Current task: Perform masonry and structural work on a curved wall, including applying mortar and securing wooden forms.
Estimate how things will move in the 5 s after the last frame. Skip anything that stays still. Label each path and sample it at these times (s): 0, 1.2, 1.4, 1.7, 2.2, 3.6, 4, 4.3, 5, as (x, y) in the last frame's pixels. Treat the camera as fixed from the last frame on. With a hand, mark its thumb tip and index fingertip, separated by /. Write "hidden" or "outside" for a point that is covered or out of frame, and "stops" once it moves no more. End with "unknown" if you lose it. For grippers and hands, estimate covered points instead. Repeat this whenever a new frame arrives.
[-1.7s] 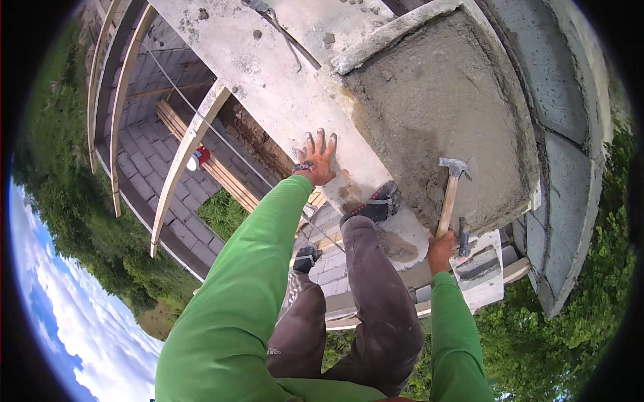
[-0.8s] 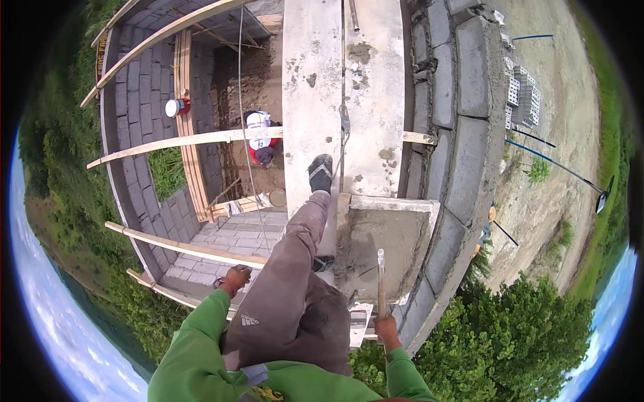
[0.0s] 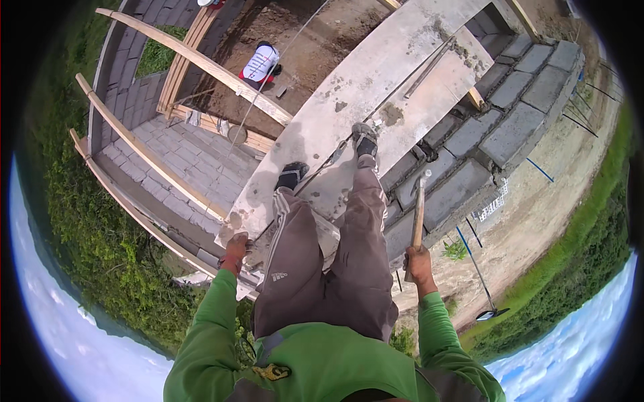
claw hammer with wooden handle: (419, 209) (298, 107) (292, 112) (274, 85) (349, 71) (370, 91) stops
small metal pliers with wire: (336, 154) (345, 144) (332, 143) (312, 114) (304, 120) (273, 148) (272, 150) (267, 148) (255, 168)
short metal pipe: (428, 68) (428, 68) (428, 68) (428, 68) (428, 68) (429, 67) (444, 71) (438, 65) (380, 63)
left hand: (245, 232)/(248, 234) (349, 152)/(346, 147) (338, 152)/(334, 146) (316, 128)/(309, 117) (302, 131)/(300, 119) (275, 152)/(271, 143) (275, 159)/(270, 151) (268, 153)/(262, 146) (262, 170)/(256, 165)
right hand: (405, 248)/(406, 252) (324, 119)/(328, 115) (318, 117)/(322, 114) (300, 95)/(303, 93) (375, 101)/(380, 92) (427, 75)/(437, 84) (432, 80)/(436, 84) (429, 72)/(429, 76) (385, 81)/(385, 83)

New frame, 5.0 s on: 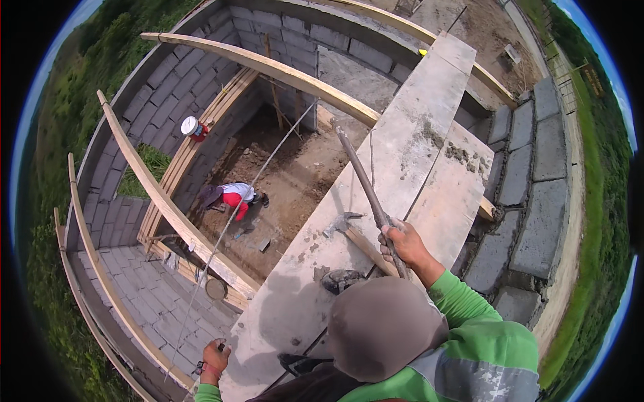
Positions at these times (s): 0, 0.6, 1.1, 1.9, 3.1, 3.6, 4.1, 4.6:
claw hammer with wooden handle: (362, 243) (362, 243) (362, 243) (348, 219) (216, 280) (212, 280) (215, 285) (242, 261)
small metal pliers with wire: (221, 347) (221, 381) (221, 375) (263, 346) hidden hidden hidden hidden
left hand: (231, 349)/(224, 342) (228, 379)/(221, 375) (227, 373)/(223, 370) (270, 347)/(263, 342) (207, 275)/(201, 276) (189, 274)/(185, 275) (205, 288)/(199, 290) (305, 329)/(303, 328)
right hand: (384, 227)/(383, 230) (373, 108)/(370, 114) (392, 205)/(394, 209) (371, 245)/(374, 242) (229, 290)/(221, 280) (217, 286)/(214, 274) (223, 297)/(215, 288) (258, 280)/(265, 288)

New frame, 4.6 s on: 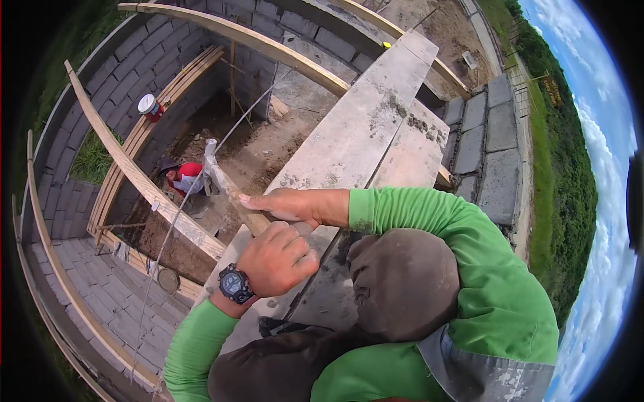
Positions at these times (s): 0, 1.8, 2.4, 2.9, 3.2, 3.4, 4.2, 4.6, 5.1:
claw hammer with wooden handle: (229, 189) (364, 53) (354, 51) (352, 51) (353, 46) (347, 53) (426, 106) (395, 178) (403, 171)
left hand: (300, 265)/(301, 259) (298, 204)/(261, 193) (297, 204)/(261, 194) (299, 204)/(263, 194) (300, 203)/(266, 192) (294, 207)/(259, 199) (294, 200)/(258, 197) (270, 178)/(253, 190) (219, 182)/(189, 176)
right hand: (247, 210)/(250, 224) (375, 52)/(363, 52) (351, 46)/(352, 49) (349, 39)/(352, 44) (351, 27)/(354, 34) (342, 40)/(343, 45) (417, 118)/(421, 114) (396, 188)/(391, 179) (401, 187)/(397, 173)

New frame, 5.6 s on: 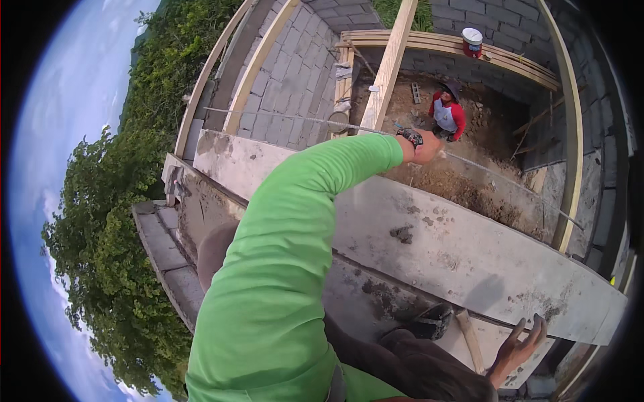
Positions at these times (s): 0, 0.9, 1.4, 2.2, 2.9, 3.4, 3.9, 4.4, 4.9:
long thin steel rebar: (423, 147) (215, 206) (202, 227) (223, 262) (204, 258) (185, 254) stops
long white mortar-stained board: (413, 236) (413, 236) (413, 236) (413, 236) (413, 236) (413, 236) (383, 220) (376, 220) (387, 224)
left hand: (431, 154)/(431, 150) (227, 192)/(224, 189) (210, 205)/(204, 205) (226, 257)/(225, 258) (322, 244)/(319, 242) (223, 234)/(221, 234) (302, 214)/(304, 218) (302, 227)/(296, 225) (295, 206)/(303, 211)
right hand: (526, 322)/(538, 316) (381, 205)/(375, 192) (309, 228)/(313, 221) (353, 185)/(365, 176) (509, 280)/(505, 284) (515, 299)/(504, 311) (522, 301)/(515, 296) (518, 291)/(512, 291) (524, 297)/(515, 292)

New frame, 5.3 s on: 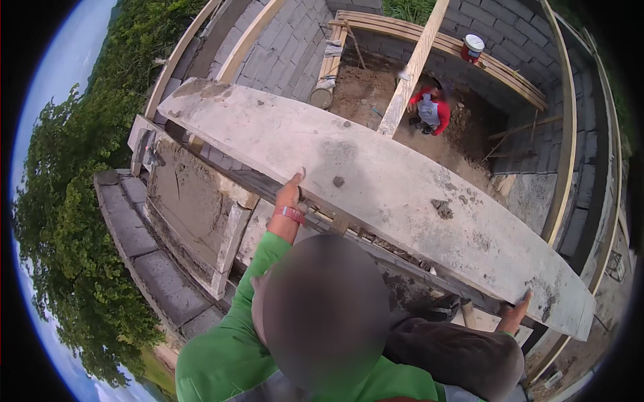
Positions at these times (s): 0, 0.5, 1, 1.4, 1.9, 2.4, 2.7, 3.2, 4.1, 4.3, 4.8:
long white mortar-stained board: (387, 186) (436, 200) (467, 222) (469, 215) (429, 157) (444, 165) (440, 167) (431, 163) (389, 139) (386, 136) (392, 122)
left hand: (298, 172)/(303, 175) (297, 160)/(302, 161) (285, 143)/(292, 148) (283, 132)/(288, 134) (273, 123)/(278, 124) (277, 209)/(273, 204) (254, 218)/(252, 216) (307, 141)/(307, 159) (327, 130)/(329, 156) (321, 128)/(325, 151) (300, 99)/(299, 117)
right hand: (530, 290)/(522, 283) (514, 275)/(505, 269) (512, 279)/(499, 271) (513, 266)/(504, 263) (506, 225)/(498, 223) (506, 229)/(498, 226) (501, 224)/(489, 222) (498, 241)/(485, 244) (526, 262)/(518, 254) (528, 245)/(518, 241) (524, 226)/(514, 218)

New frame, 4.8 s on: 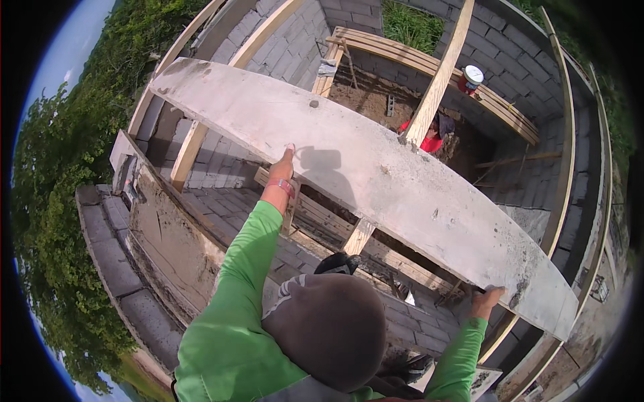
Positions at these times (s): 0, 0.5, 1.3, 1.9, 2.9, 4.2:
long white mortar-stained board: (387, 181) (399, 172) (391, 142) (409, 117) (364, 85) (364, 85)
left hand: (291, 144)/(288, 160) (286, 135)/(296, 141) (324, 116)/(326, 139) (348, 100)/(345, 113) (205, 228)/(182, 219) (202, 233)/(176, 233)
right hand: (506, 284)/(497, 273) (464, 260)/(448, 247) (492, 255)/(481, 244) (506, 221)/(492, 216) (429, 192)/(457, 162) (451, 205)/(459, 164)

